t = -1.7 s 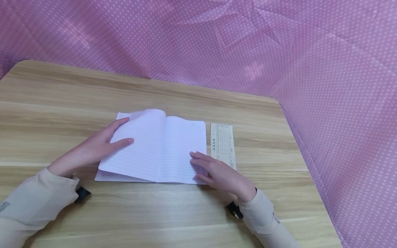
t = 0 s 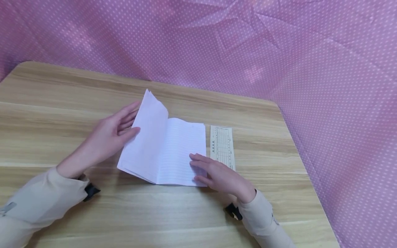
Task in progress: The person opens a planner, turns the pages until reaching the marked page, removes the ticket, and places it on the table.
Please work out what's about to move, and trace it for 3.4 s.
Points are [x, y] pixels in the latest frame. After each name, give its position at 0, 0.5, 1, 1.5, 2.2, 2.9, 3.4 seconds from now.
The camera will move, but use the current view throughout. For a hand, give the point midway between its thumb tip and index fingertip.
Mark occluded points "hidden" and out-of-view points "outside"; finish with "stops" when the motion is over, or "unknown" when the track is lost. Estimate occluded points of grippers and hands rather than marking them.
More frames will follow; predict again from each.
light green notebook with lined pages: [164, 147] [172, 148] [178, 151] [182, 150] [184, 152] stops
left hand: [138, 115] [160, 117] [175, 133] [169, 154] [165, 166] [165, 167] unknown
right hand: [189, 170] [180, 144] [181, 127] [190, 130] [198, 141] [191, 165] unknown

